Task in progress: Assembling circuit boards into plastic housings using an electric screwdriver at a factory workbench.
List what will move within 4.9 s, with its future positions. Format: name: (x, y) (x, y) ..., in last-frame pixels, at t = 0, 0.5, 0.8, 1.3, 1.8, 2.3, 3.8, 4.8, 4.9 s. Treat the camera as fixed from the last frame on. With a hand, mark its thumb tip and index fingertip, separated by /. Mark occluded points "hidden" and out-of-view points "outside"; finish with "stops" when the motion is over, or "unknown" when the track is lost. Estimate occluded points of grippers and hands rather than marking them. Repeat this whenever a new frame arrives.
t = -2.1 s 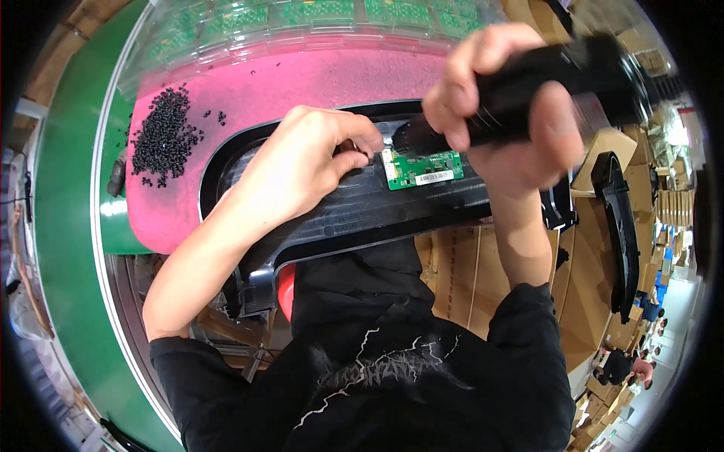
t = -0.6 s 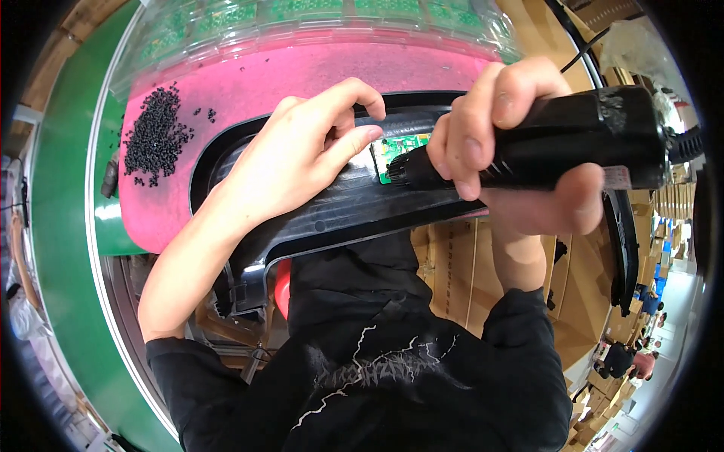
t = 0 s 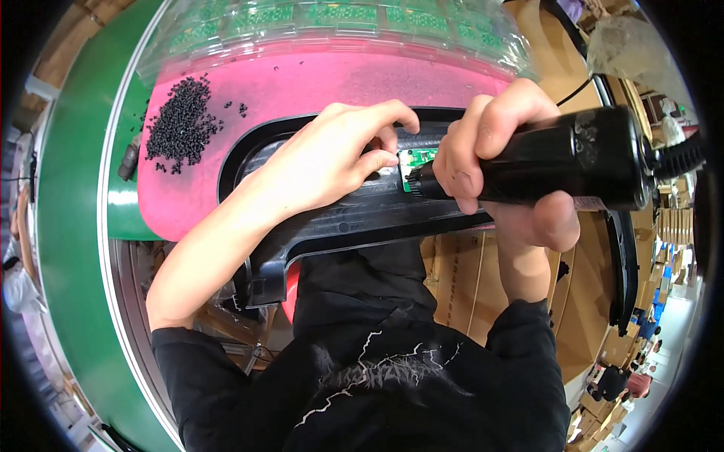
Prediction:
black electric screwdriver: (543, 160) (579, 193) (598, 172) (587, 155) (579, 147) (583, 148) (502, 69) stops
black plastic housing with circuit board: (379, 206) (379, 206) (379, 206) (379, 206) (379, 206) (387, 189) (304, 111) (47, 295) (47, 295)
black plastic housing: (623, 260) (623, 260) (623, 260) (623, 260) (623, 260) (623, 260) (625, 259) (624, 187) (572, 180)
left hand: (399, 156)/(411, 124) (409, 178)/(429, 143) (417, 206)/(425, 118) (387, 141)/(367, 112) (274, 72)/(251, 42) (188, 175)/(193, 188) (136, 330)/(141, 274) (125, 196)/(140, 170) (202, 181)/(210, 146)
right hand: (564, 207)/(485, 121) (656, 300)/(638, 174) (654, 225)/(604, 135) (623, 175)/(574, 120) (608, 153)/(564, 112) (613, 151)/(562, 108) (625, 211)/(639, 210) (613, 235)/(625, 216) (571, 235)/(573, 205)

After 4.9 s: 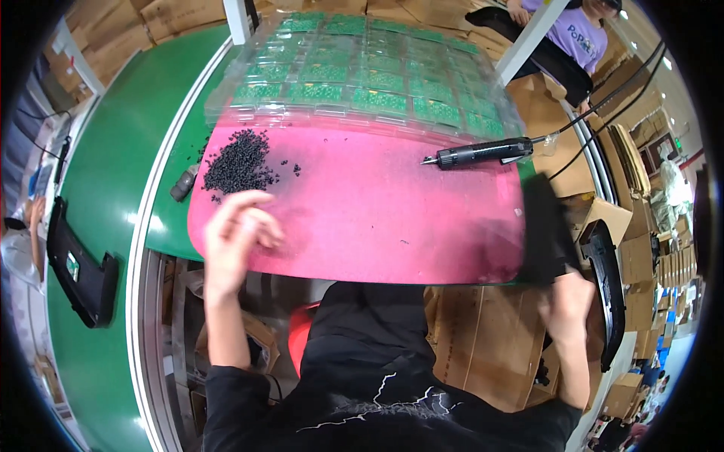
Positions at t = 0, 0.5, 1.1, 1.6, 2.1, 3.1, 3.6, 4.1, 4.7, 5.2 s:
black electric screwdriver: (482, 151) (482, 151) (482, 151) (482, 151) (482, 151) (482, 151) (482, 151) (482, 151) (444, 113) (488, 122)
black plastic housing: (549, 237) (397, 253) (399, 250) (393, 243) (392, 256) stops
green circuit board: hidden hidden hidden (310, 57) (434, 168) (430, 225) stops
left hand: (253, 222)/(261, 196) (280, 240)/(271, 254) (280, 260)/(280, 246) (281, 241)/(269, 223) (385, 191)/(410, 153) (388, 242)/(402, 208) (401, 241)/(407, 205) (284, 149)/(285, 138) (271, 159)/(270, 156) (363, 173)/(363, 165)
right hand: (547, 283)/(545, 256) (339, 184)/(335, 169) (343, 41)/(334, 25) (320, 68)/(319, 73) (458, 194)/(474, 122) (449, 247)/(458, 213) (456, 247)/(464, 203) (521, 166)/(527, 140) (449, 88)/(473, 84) (502, 93)/(481, 90)

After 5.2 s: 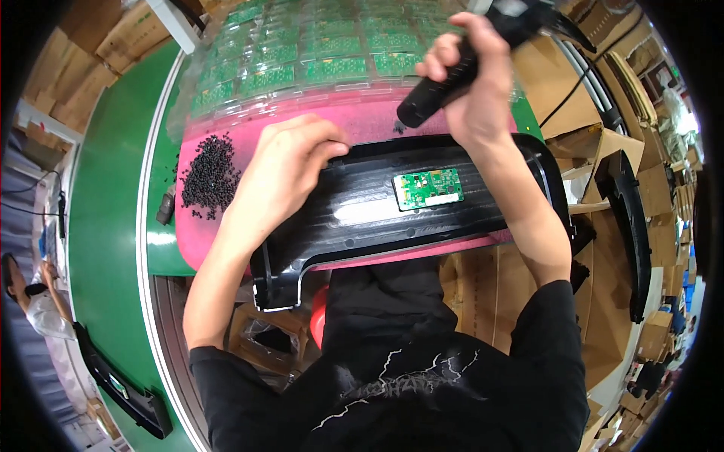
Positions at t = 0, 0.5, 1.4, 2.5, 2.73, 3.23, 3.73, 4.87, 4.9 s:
black electric screwdriver: (469, 62) (560, 138) (537, 117) (513, 143) (497, 142) (489, 126) (480, 103) (502, 144) (501, 144)
left hand: (340, 148)/(338, 139) (404, 178)/(402, 167) (380, 182)/(390, 172) (405, 204)/(413, 178) (400, 193)/(402, 167) (384, 174)/(391, 162) (378, 150)/(373, 148) (396, 191)/(392, 182) (397, 192)/(392, 182)
right hand: (480, 26)/(454, 28) (648, 174)/(571, 80) (551, 109)/(507, 94) (633, 193)/(551, 103) (638, 214)/(546, 96) (590, 131)/(478, 68) (471, 91)/(431, 85) (619, 172)/(521, 94) (622, 176)/(522, 95)

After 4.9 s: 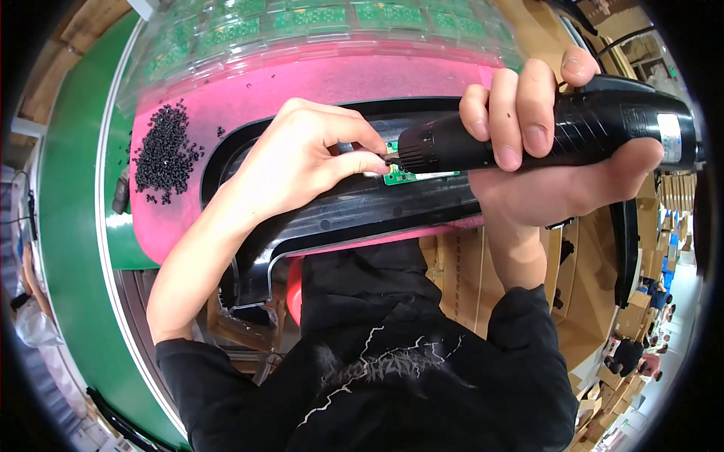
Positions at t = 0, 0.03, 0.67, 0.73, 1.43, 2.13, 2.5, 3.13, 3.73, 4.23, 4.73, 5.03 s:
black electric screwdriver: (554, 128) (555, 129) (549, 130) (537, 133) (520, 122) (569, 178) (584, 141) (578, 119) (499, 61) stops
black plastic housing: (373, 203) (373, 203) (373, 203) (373, 203) (373, 203) (373, 203) (373, 203) (373, 203) (388, 200) (325, 197) (52, 252) (58, 293)
black plastic housing: (624, 243) (624, 243) (624, 243) (624, 243) (624, 243) (624, 243) (624, 243) (624, 243) (624, 243) (628, 211) (624, 206) (540, 167)
green circuit board: (413, 173) (413, 173) (413, 173) (413, 173) (413, 173) (413, 173) (413, 173) (413, 173) (433, 182) (326, 179) (50, 238) (57, 288)
left hand: (383, 164)/(378, 151) (383, 164)/(377, 152) (373, 146)/(374, 137) (371, 136)/(370, 130) (370, 151)/(372, 139) (390, 178)/(393, 159) (369, 159)/(374, 149) (338, 110)/(346, 103) (254, 273)/(256, 280) (160, 353)/(159, 285) (101, 355)/(96, 316) (84, 320)/(84, 292)
right hand: (664, 188)/(572, 65) (667, 195)/(575, 67) (624, 169)/(499, 72) (603, 169)/(483, 78) (499, 173)/(411, 94) (647, 279)/(606, 132) (611, 151)/(544, 98) (567, 131)/(517, 90) (570, 90)/(556, 74) (627, 197)/(641, 194) (613, 209)/(619, 192) (544, 214)/(534, 178)

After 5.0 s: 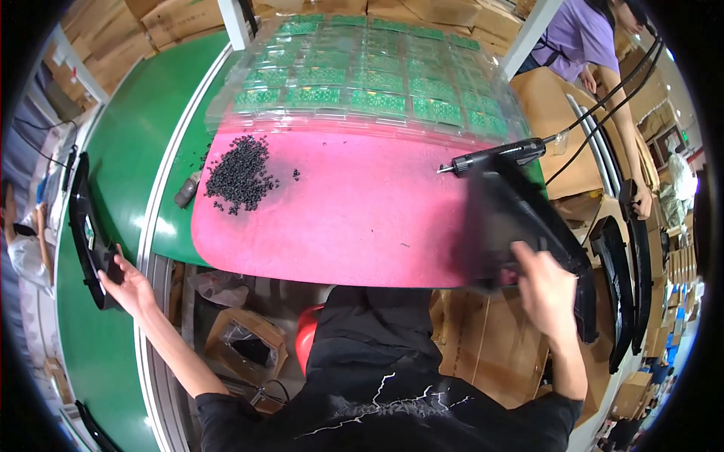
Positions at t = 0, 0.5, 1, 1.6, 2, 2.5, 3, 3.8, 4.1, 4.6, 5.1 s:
black electric screwdriver: (500, 155) (500, 155) (500, 155) (500, 155) (500, 155) (500, 155) (500, 155) (500, 155) (500, 155) (495, 136) (506, 138)
black plastic housing: (90, 235) (92, 255) stops
black plastic housing: (526, 237) (409, 230) (407, 237) (410, 235) (412, 250) stops
green circuit board: (89, 232) (87, 251) stops
green circuit board: hidden hidden hidden (285, 19) (414, 97) (454, 192) (434, 231) stops
left hand: (103, 271)/(112, 250) (329, 187)/(340, 159) (358, 190)/(365, 174) (359, 188)/(362, 171) (398, 146)/(414, 131) (424, 185)/(435, 158) (408, 243)/(416, 205) (406, 245)/(416, 205) (405, 246)/(419, 200) (410, 235)/(417, 199) (419, 210)/(414, 184)
right hand: (531, 280)/(524, 249) (366, 250)/(368, 231) (319, 46)/(318, 26) (298, 25)/(293, 20) (413, 116)/(401, 101) (486, 226)/(501, 179) (465, 252)/(467, 213) (466, 252)/(467, 206) (525, 199)/(542, 163) (523, 116)/(538, 108) (556, 128)/(524, 105)

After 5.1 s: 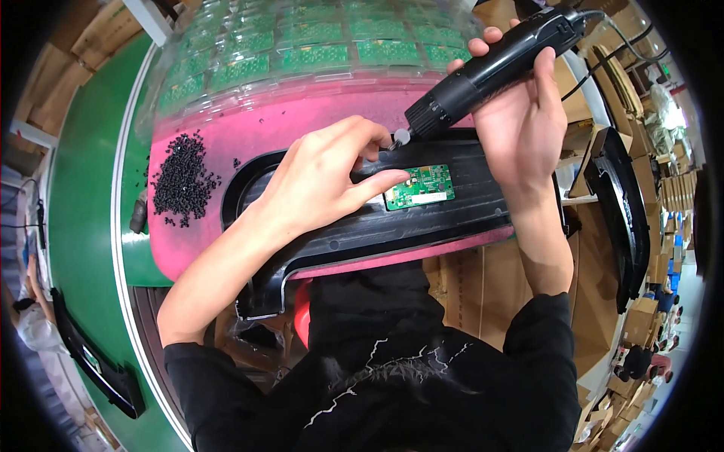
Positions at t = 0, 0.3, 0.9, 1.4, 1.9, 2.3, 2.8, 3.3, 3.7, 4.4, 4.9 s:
black electric screwdriver: (492, 70) (514, 101) (551, 166) (540, 173) (564, 135) (546, 121) (531, 102) (535, 158) (523, 151) (473, 103) (470, 144)
left hand: (394, 175)/(383, 145) (396, 181)/(392, 166) (384, 168)/(385, 162) (389, 182)/(390, 172) (381, 181)/(376, 177) (380, 202)/(379, 192) (376, 200)/(377, 190) (395, 190)/(391, 177) (395, 188)/(401, 179) (376, 138)/(376, 138) (383, 168)/(379, 155)
right hand: (554, 55)/(509, 28) (592, 89)/(515, 28) (665, 276)/(613, 109) (647, 311)/(592, 131) (626, 187)/(544, 95) (575, 133)/(509, 96) (505, 101)/(481, 82) (655, 233)/(578, 115) (647, 248)/(563, 121) (515, 101)/(434, 80) (583, 163)/(491, 93)

